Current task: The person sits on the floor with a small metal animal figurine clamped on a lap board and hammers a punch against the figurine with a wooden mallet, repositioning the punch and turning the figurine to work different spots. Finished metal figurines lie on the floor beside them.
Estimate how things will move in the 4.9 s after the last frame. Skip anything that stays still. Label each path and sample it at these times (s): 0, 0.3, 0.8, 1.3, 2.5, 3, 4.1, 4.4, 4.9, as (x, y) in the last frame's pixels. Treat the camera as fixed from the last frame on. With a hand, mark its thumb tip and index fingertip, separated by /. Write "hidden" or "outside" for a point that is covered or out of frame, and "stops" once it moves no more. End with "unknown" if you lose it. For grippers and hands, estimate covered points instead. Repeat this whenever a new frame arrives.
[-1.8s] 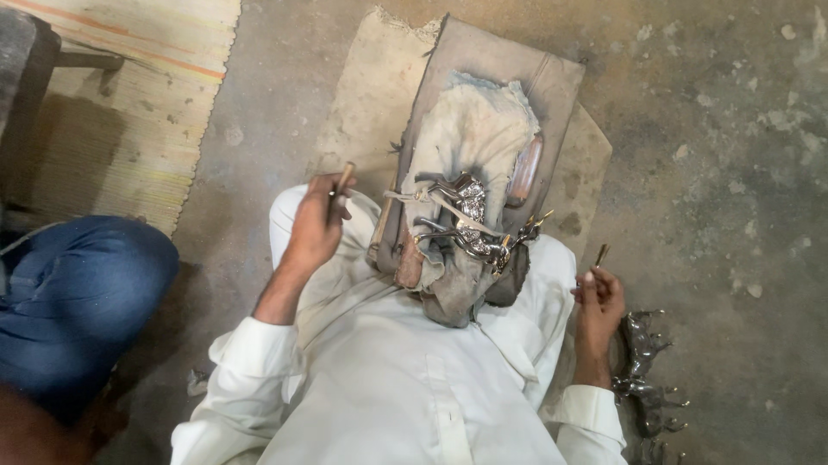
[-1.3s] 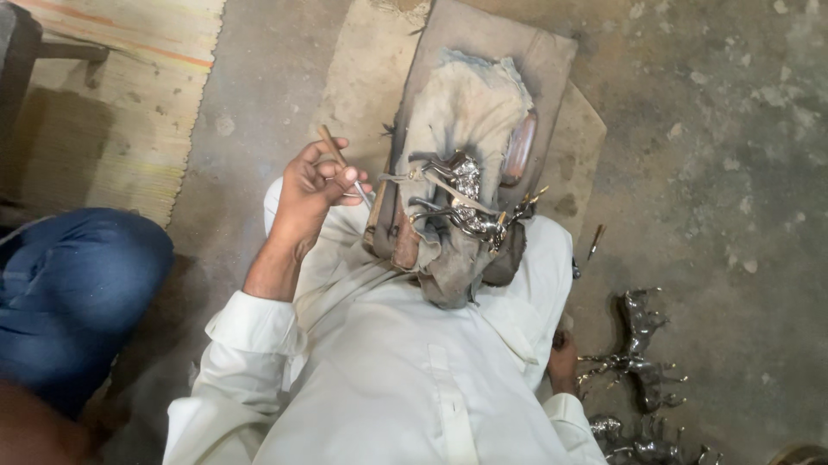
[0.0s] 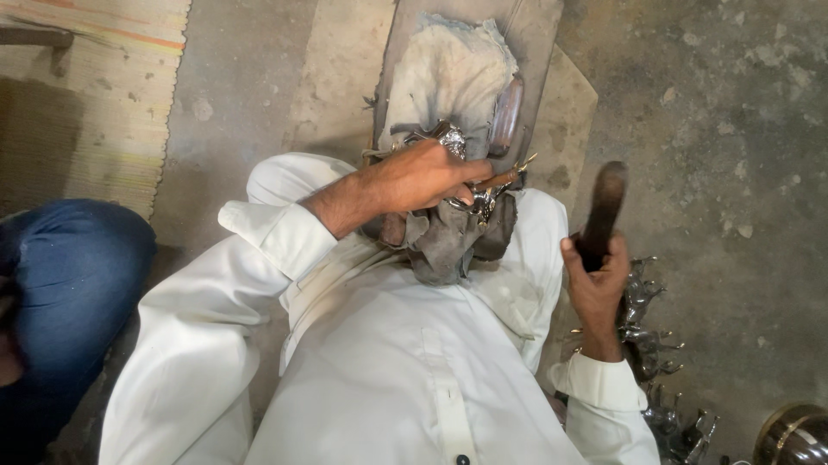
dark wooden mallet stick: (598, 232) (595, 216) (596, 220) (608, 218) (596, 216) (612, 213) (596, 200) (595, 193) (631, 186)
right hand: (563, 240)/(581, 231) (595, 225)/(608, 201) (593, 230)/(606, 214) (599, 229)/(610, 210) (596, 225)/(612, 211) (594, 224)/(608, 207) (593, 211)/(608, 196) stops

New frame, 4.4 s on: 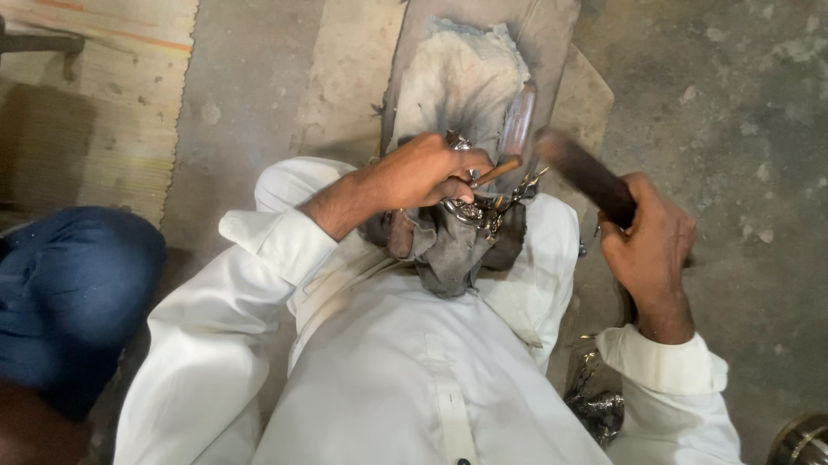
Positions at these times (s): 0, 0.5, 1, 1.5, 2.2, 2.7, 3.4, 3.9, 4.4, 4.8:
small punch with brown handle: (489, 176) (493, 175) (476, 138) (499, 190) (500, 189) (499, 188) (501, 188) (463, 142) (489, 196) (489, 199)
dark wooden mallet stick: (608, 196) (645, 190) (594, 210) (606, 220) (626, 221) (612, 222) (634, 217) (584, 231) (621, 232) (635, 222)
left hand: (476, 201)/(488, 175) (473, 203)/(488, 178) (471, 179)/(474, 155) (480, 214)/(491, 187) (481, 206)/(495, 182) (480, 203)/(493, 180) (480, 203)/(493, 182) (465, 182)/(468, 152) (458, 205)/(484, 191) (457, 208)/(491, 195)
right hand: (605, 210)/(619, 193) (602, 213)/(620, 196) (580, 228)/(595, 210) (573, 224)/(591, 211) (602, 221)/(627, 209) (602, 225)/(623, 214) (596, 225)/(617, 212) (561, 246)/(576, 230) (582, 225)/(610, 208) (620, 226)/(624, 206)

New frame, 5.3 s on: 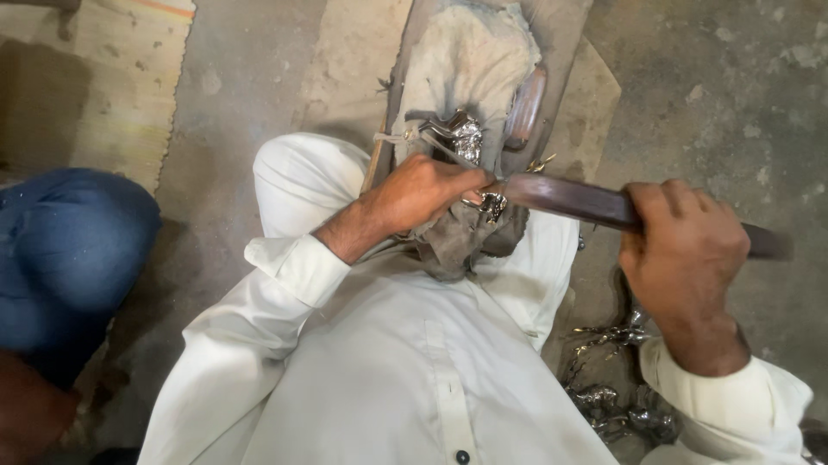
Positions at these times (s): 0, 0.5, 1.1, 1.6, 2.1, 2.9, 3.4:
small punch with brown handle: (489, 189) (486, 184) (485, 175) (485, 169) (483, 163) (485, 162) (484, 169)
dark wooden mallet stick: (634, 213) (638, 205) (638, 157) (636, 134) (647, 137) (651, 127) (663, 106)
left hand: (460, 196)/(483, 182) (464, 193)/(483, 178) (471, 195)/(481, 173) (480, 193)/(477, 175) (484, 194)/(476, 170) (485, 196)/(476, 170) (485, 201)/(476, 177)
right hand: (629, 210)/(638, 192) (633, 205)/(644, 183) (631, 176)/(631, 135) (628, 150)/(630, 113) (634, 148)/(636, 123) (635, 146)/(643, 122) (626, 131)/(665, 113)

